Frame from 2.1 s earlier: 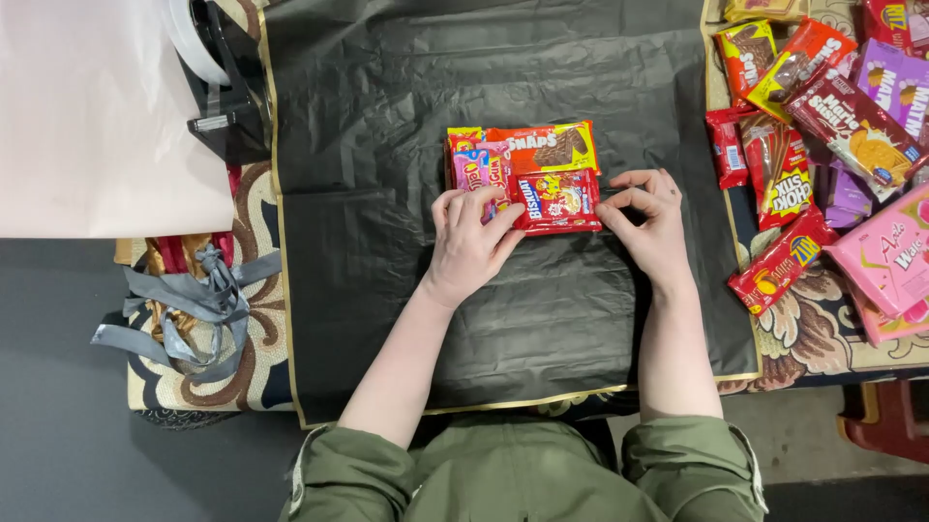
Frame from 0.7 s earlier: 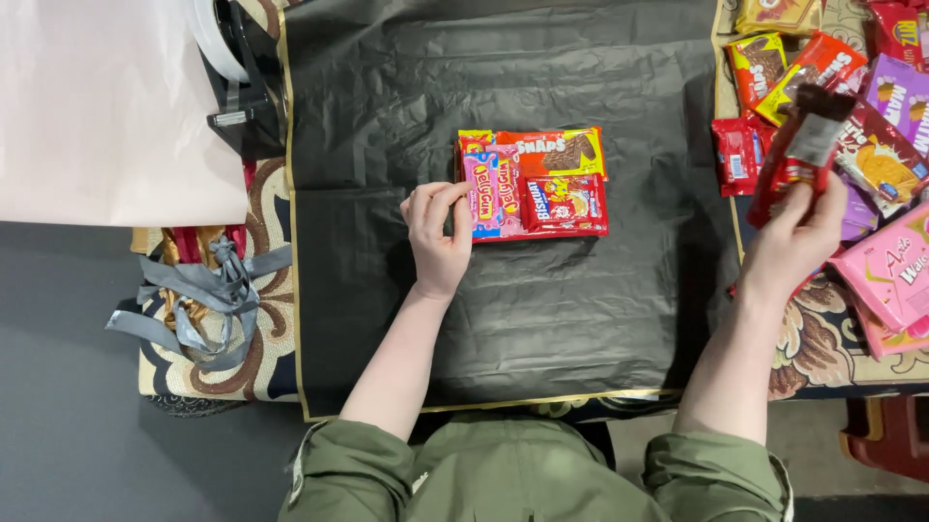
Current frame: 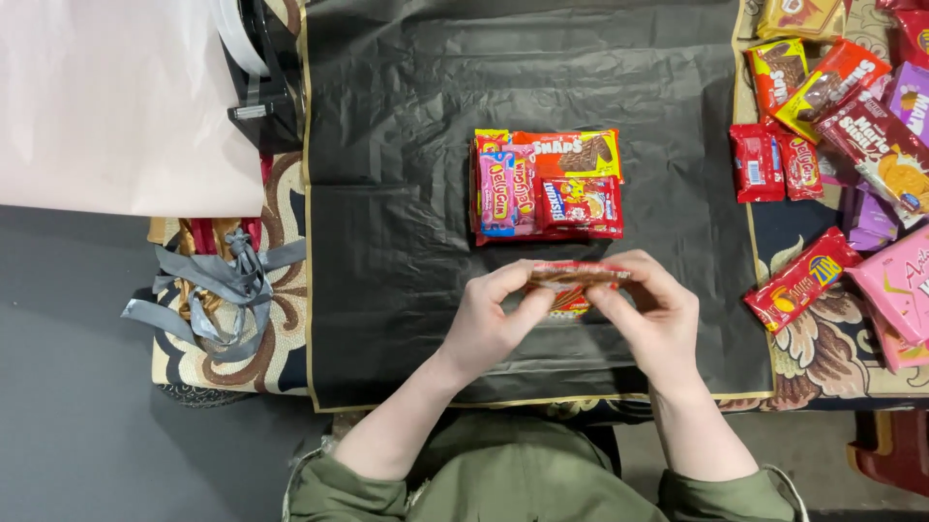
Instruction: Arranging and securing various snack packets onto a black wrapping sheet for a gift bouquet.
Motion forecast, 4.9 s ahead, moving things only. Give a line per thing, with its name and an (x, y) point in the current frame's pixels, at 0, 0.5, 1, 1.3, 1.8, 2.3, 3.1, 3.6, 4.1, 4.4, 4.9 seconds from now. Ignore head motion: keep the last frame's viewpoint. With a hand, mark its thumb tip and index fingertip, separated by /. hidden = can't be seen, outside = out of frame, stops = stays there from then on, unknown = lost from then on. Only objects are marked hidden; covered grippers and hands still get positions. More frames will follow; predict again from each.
red Choki Stix packet: (572, 284) (547, 308) (539, 329) (538, 330) (551, 301) (536, 311) (537, 307) (553, 307) (553, 306) (557, 322) (550, 272)
left hand: (561, 288)/(566, 281) (537, 318)/(534, 309) (520, 352)/(516, 353) (510, 353)/(522, 349) (538, 318)/(551, 312) (525, 333)/(518, 330) (537, 341)/(532, 309) (527, 317)/(529, 313) (527, 309)/(527, 307) (535, 313)/(533, 311) (507, 260)/(503, 249)
right hand: (589, 290)/(597, 268) (587, 322)/(575, 317) (569, 348)/(561, 358) (559, 373)/(561, 352) (567, 320)/(576, 304) (557, 341)/(552, 316) (560, 327)/(562, 318) (567, 324)/(586, 317) (578, 318)/(580, 309) (584, 311)/(581, 307) (560, 311)/(576, 273)

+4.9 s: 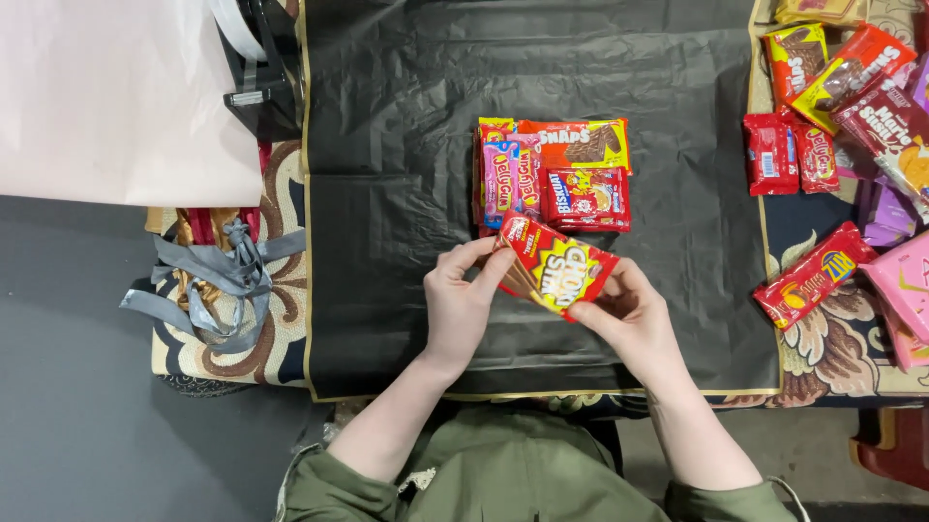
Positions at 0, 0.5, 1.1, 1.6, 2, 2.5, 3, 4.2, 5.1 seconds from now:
red Choki Stix packet: (553, 268) (553, 283) (563, 290) (563, 292) (581, 286) (553, 291) (552, 299) (549, 264) (537, 306)
left hand: (509, 256)/(506, 244) (539, 273)/(540, 272) (546, 285)/(548, 274) (547, 295)/(545, 278) (542, 293)/(539, 279) (521, 285)/(526, 273) (528, 290)/(533, 283) (542, 283)/(537, 263) (516, 327)/(507, 334)
right hand: (564, 308)/(580, 269) (575, 294)/(577, 281) (572, 305)/(577, 283) (559, 318)/(563, 295) (565, 313)/(580, 275) (586, 302)/(588, 301) (582, 302)/(582, 294) (585, 308)/(598, 261) (558, 334)/(572, 337)

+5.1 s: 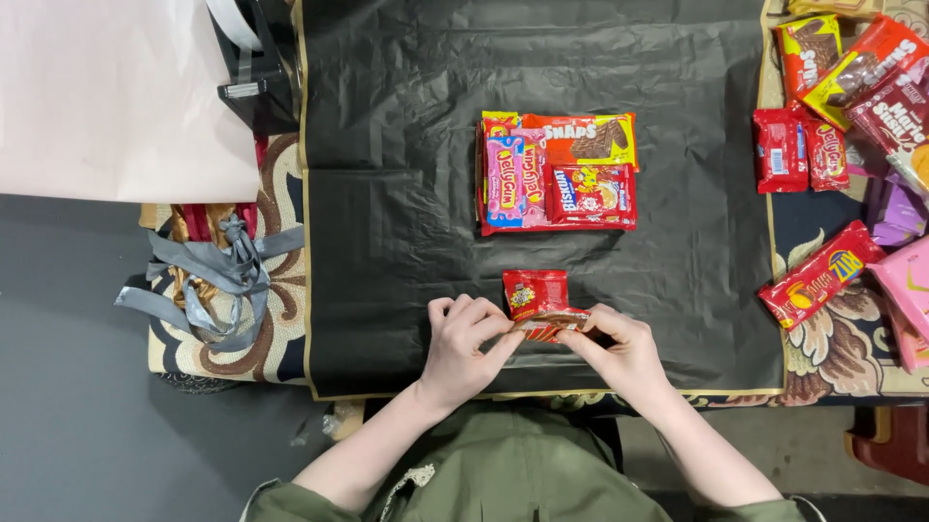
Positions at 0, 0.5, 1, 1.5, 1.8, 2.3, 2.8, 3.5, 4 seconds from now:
red Choki Stix packet: (541, 307) (557, 319) (554, 313) (539, 302) (532, 299) (547, 306) (550, 308) (636, 190) (606, 128)
left hand: (520, 329)/(510, 336) (522, 330)/(529, 332) (529, 330)/(529, 324) (515, 324)/(496, 337) (514, 316)/(499, 335) (524, 281)/(520, 288) (535, 286)/(531, 288) (551, 223)/(555, 206) (566, 143)/(576, 105)
right hand: (562, 336)/(576, 339) (584, 340)/(577, 335) (599, 334)/(581, 333) (560, 331)/(576, 311) (549, 331)/(547, 316) (565, 294)/(571, 267) (577, 284)/(579, 276) (648, 201)/(681, 167) (617, 124)/(628, 87)

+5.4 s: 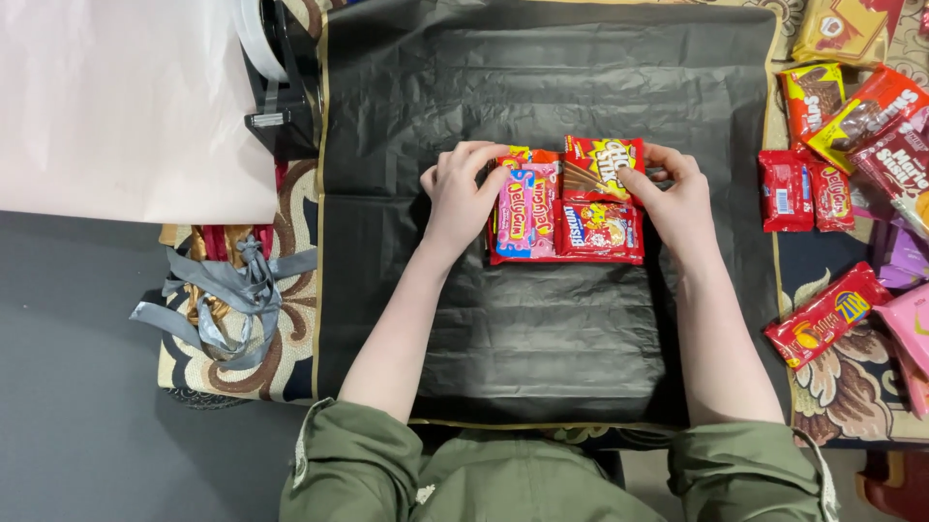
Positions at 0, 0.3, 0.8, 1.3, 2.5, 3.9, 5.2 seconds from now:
red Choki Stix packet: (602, 168) (604, 168) (606, 169) (602, 169) (564, 315) (558, 310) (718, 218)
left hand: (506, 170)/(508, 155) (514, 169)/(519, 146) (582, 235)/(575, 176) (573, 250)/(555, 189) (540, 318)/(545, 313) (545, 312)/(545, 291) (499, 256)/(492, 230)
right hand: (617, 176)/(640, 151) (619, 174)/(646, 138) (626, 178)/(623, 134) (594, 204)/(605, 142) (584, 335)/(586, 331) (568, 316)/(578, 300) (750, 224)/(764, 193)

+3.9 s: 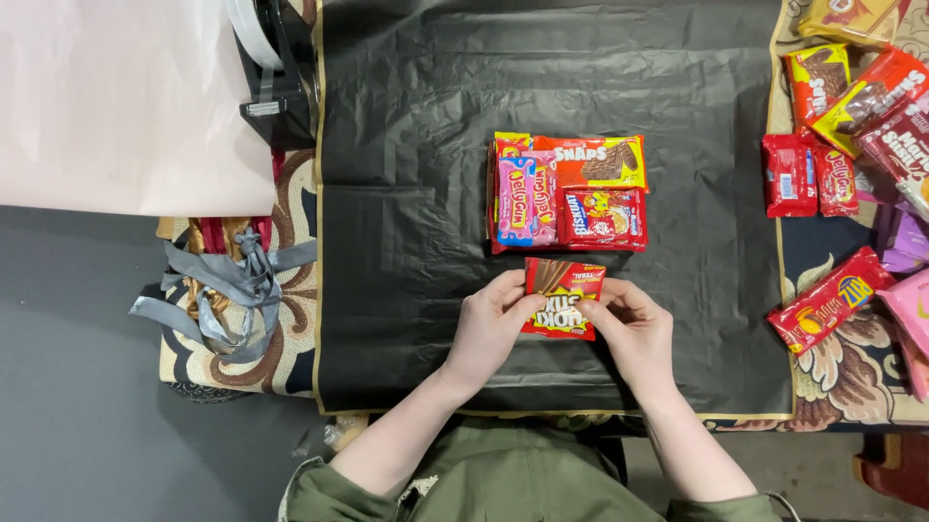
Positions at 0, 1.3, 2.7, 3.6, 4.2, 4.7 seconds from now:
red Choki Stix packet: (562, 299) (732, 201) (838, 259) stops
orange and yellow Snaps packet: (871, 100) (871, 100) (871, 100) (871, 100) (881, 109) (625, 148)
maroon Marie Susu biscuit packet: (901, 151) (901, 151) (901, 151) outside outside outside
slim dark red snack packet: (836, 181) (836, 181) (861, 174) (769, 213) stops
left hand: (550, 300)/(549, 279) (502, 245)/(495, 218) (504, 246)/(493, 214) (504, 246)/(495, 215) (504, 247)/(493, 215) (537, 280)/(550, 243)
right hand: (572, 304)/(582, 288) (757, 208)/(771, 177) (858, 190)/(873, 186) (923, 137)/outside (856, 138)/(906, 116) (654, 133)/(656, 111)

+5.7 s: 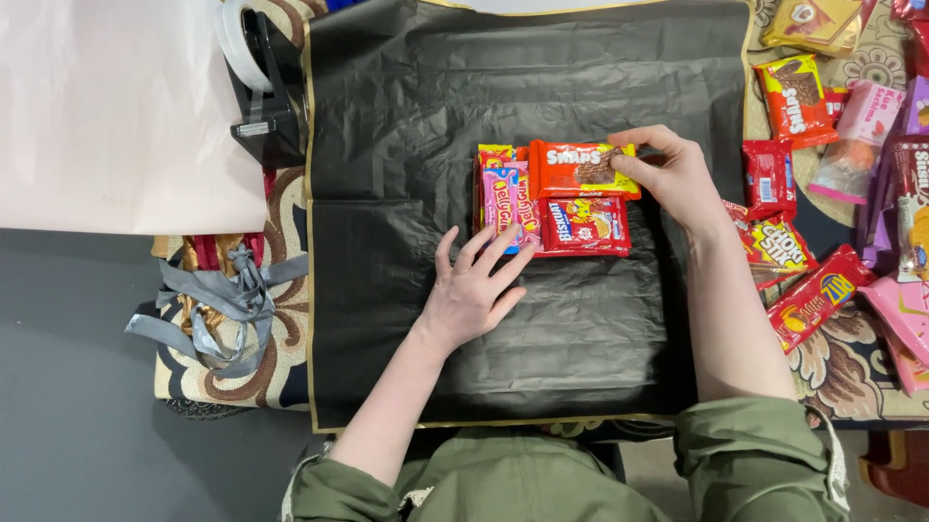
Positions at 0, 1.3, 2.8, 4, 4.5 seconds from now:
left hand: (524, 288)/(535, 249) (516, 284)/(528, 252) (485, 258)/(482, 230) (491, 257)/(494, 233) (491, 260)/(494, 235)
right hand: (602, 170)/(607, 146) (585, 247)/(582, 234) (710, 210)/(739, 174) (521, 281)/(521, 254) (618, 187)/(647, 160)

